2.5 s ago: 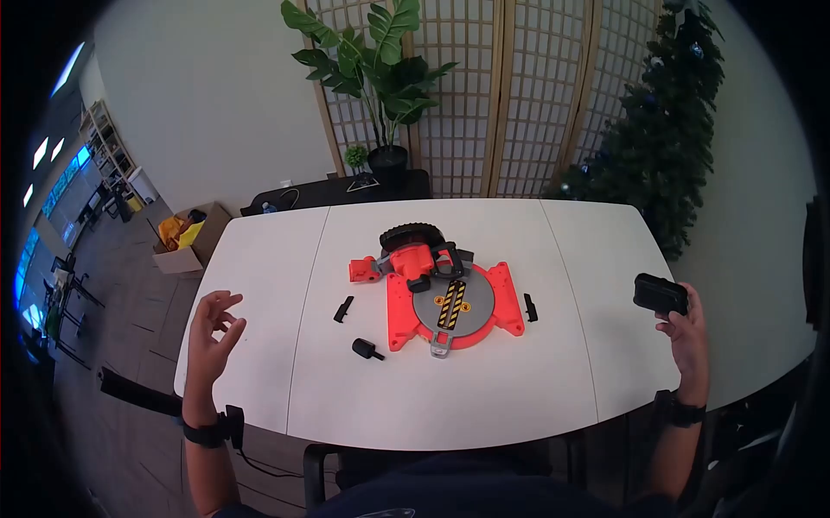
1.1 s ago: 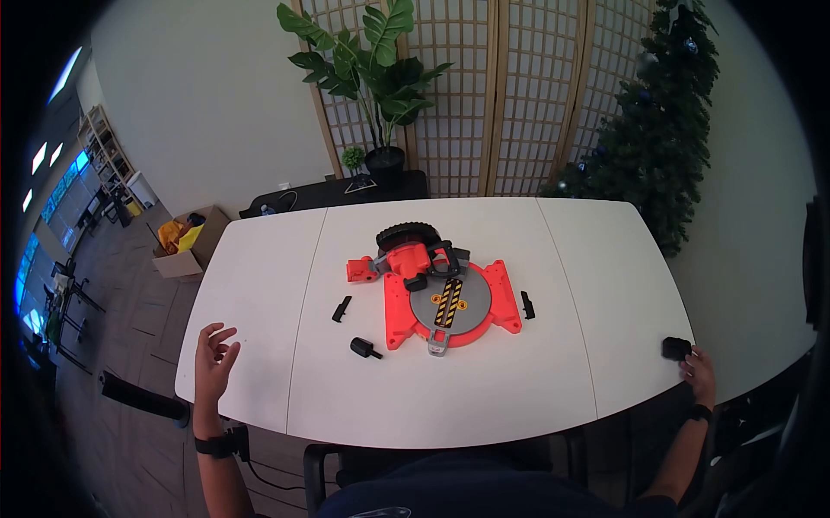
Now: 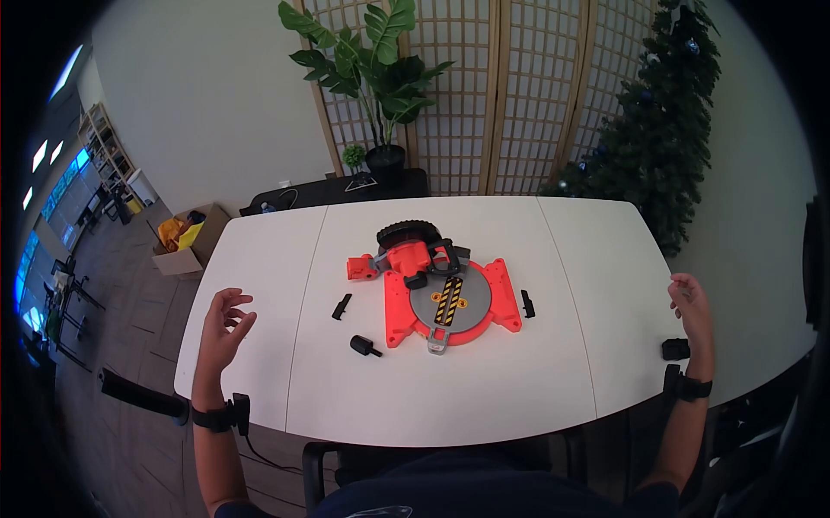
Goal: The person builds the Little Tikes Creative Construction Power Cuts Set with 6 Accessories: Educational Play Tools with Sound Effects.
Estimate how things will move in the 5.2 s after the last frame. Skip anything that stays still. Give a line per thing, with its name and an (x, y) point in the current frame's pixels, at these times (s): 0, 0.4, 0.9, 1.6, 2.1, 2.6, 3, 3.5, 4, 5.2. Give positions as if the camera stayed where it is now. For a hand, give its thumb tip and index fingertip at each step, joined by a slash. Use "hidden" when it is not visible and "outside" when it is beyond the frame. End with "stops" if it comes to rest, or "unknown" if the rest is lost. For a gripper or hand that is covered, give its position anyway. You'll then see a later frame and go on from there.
red and black toy saw head: (407, 253) (407, 253) (407, 253) (405, 254) (402, 252) (383, 238) (377, 230) (376, 231) (373, 236) (371, 237)
left hand: (252, 312)/(240, 290) (297, 288)/(296, 286) (350, 265)/(345, 252) (394, 246)/(391, 221) (390, 239)/(385, 224) (372, 224)/(366, 213) (370, 218)/(362, 210) (374, 219)/(362, 215) (377, 232)/(367, 220) (405, 340)/(412, 275)
right hand: (671, 282)/(674, 275) (577, 283)/(577, 270) (498, 285)/(501, 267) (476, 324)/(471, 261) (482, 330)/(473, 264) (481, 330)/(474, 265) (480, 331)/(473, 265) (481, 331)/(473, 265) (481, 331)/(473, 265) (459, 275)/(460, 263)

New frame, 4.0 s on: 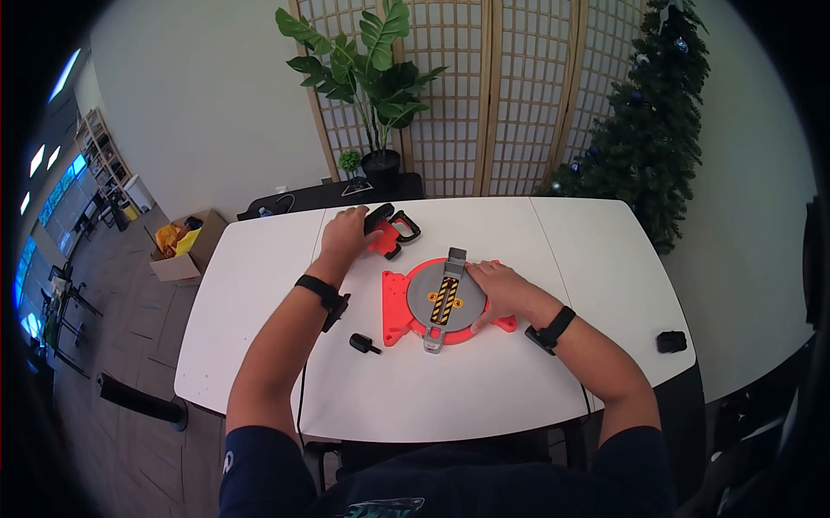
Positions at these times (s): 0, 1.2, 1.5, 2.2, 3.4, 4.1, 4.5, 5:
left hand: (375, 232)/(364, 220) (404, 337)/(410, 274) (403, 336)/(411, 273) (403, 336)/(412, 272) (416, 333)/(409, 273) stops
right hand: (478, 327)/(469, 263) (455, 273)/(457, 261) (455, 269)/(455, 263) (447, 270)/(445, 264) (485, 320)/(474, 270) stops

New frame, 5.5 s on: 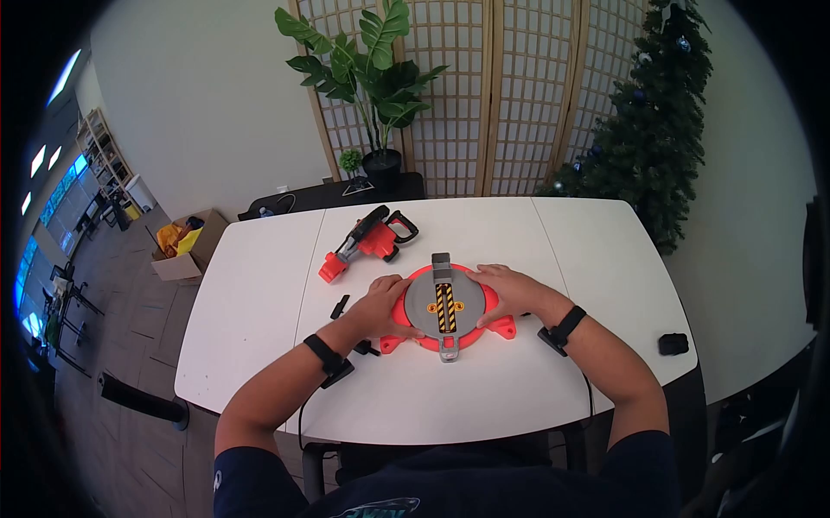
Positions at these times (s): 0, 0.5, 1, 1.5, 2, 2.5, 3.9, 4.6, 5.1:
black knob with peg: (363, 347) (363, 347) (363, 347) (363, 355) (366, 352) (428, 300) (511, 253) stops
left hand: (416, 337)/(409, 279) (415, 341)/(405, 276) (367, 336)/(364, 321) (359, 368)/(367, 341) (360, 364)/(368, 340) (423, 302)/(422, 299) (410, 341)/(406, 277) (407, 344)/(407, 280) (404, 343)/(404, 282)
right hand: (483, 325)/(471, 269) (483, 328)/(471, 271) (481, 327)/(473, 271) (486, 324)/(481, 277) (484, 332)/(477, 295) (443, 325)/(433, 288) (511, 261)/(508, 238) (485, 322)/(478, 277) (480, 326)/(473, 277)

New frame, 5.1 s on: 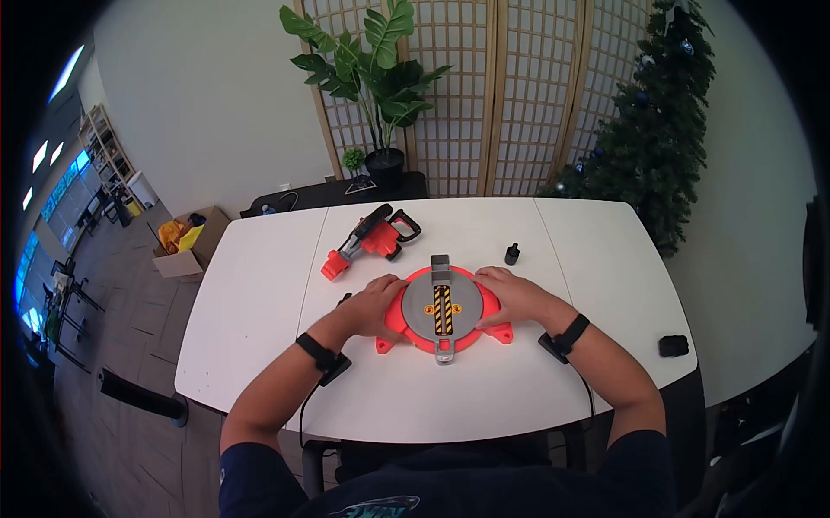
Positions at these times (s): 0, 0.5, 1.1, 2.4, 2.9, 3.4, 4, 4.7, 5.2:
black plastic fence piece: hidden hidden hidden (523, 292) (506, 281) (496, 284) (492, 279) (451, 281) (454, 279)
left hand: (405, 342)/(406, 280) (412, 336)/(406, 281) (411, 335)/(405, 278) (396, 338)/(393, 272) (399, 346)/(398, 278) (398, 345)/(399, 279) (396, 336)/(394, 272) (442, 283)/(445, 280) (440, 285)/(439, 274)
right hand: (481, 325)/(475, 276) (481, 326)/(473, 279) (481, 326)/(473, 277) (529, 304)/(533, 297) (498, 298)/(514, 287) (499, 332)/(493, 279) (492, 325)/(489, 272) (455, 291)/(445, 275) (465, 278)/(461, 270)

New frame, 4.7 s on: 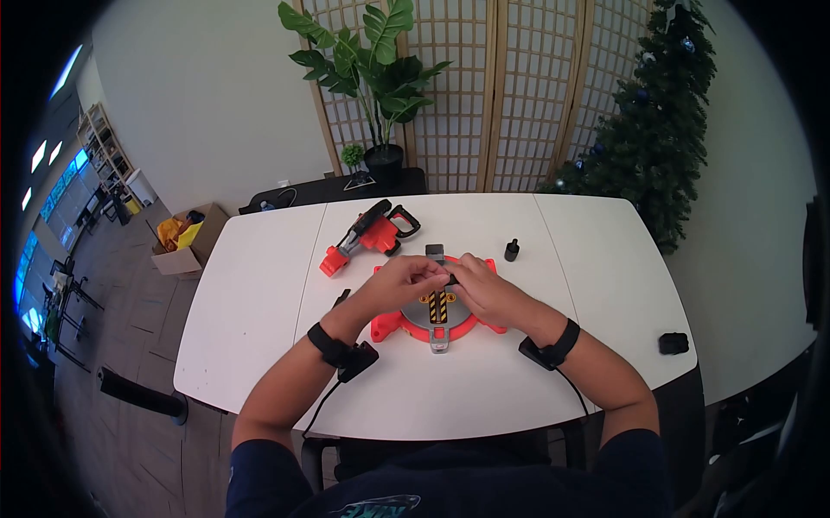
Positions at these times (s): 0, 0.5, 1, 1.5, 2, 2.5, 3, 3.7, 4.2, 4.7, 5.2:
black plastic fence piece: (451, 277) (454, 275) (474, 276) (472, 279) (472, 281) (472, 282) (475, 285) (477, 284) (470, 286) stops
black plastic fence piece: (341, 299) (341, 299) (341, 299) (341, 299) (341, 299) (341, 299) (343, 301) (346, 303) (369, 284) (435, 263) (436, 273)
left hand: (442, 279)/(445, 275) (440, 281)/(439, 270) (419, 318)/(410, 266) (409, 330)/(410, 262) (407, 330)/(409, 263) (409, 333)/(409, 265) (375, 285)/(366, 265) (352, 305)/(334, 291) (370, 282)/(365, 279) (429, 266)/(427, 261) (431, 270)/(431, 265)
right hand: (454, 287)/(445, 271) (465, 273)/(461, 266) (483, 273)/(482, 270) (480, 277)/(480, 273) (480, 279)/(481, 275) (480, 281)/(481, 277) (483, 282)/(484, 281) (488, 291)/(481, 280) (474, 291)/(473, 278) (443, 263)/(441, 259) (451, 268)/(446, 261)

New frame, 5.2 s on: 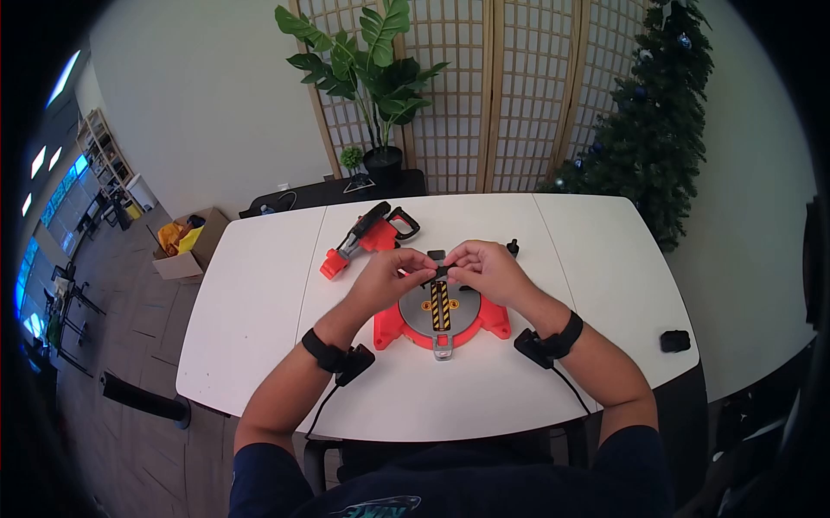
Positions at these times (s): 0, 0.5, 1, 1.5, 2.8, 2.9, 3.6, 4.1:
black plastic fence piece: (436, 273) (408, 283) (404, 291) stops
left hand: (431, 271)/(432, 266) (401, 278)/(402, 272) (396, 289)/(393, 284) (395, 295)/(387, 286) (397, 294)/(391, 284) (395, 288)/(387, 280) (371, 238)/(359, 215) (373, 231)/(364, 212)
right hand: (451, 268)/(446, 262) (477, 284)/(477, 277) (491, 283)/(480, 278) (490, 280)/(480, 278) (490, 283)/(481, 279) (489, 283)/(482, 279) (482, 322)/(473, 267) (492, 328)/(473, 269)

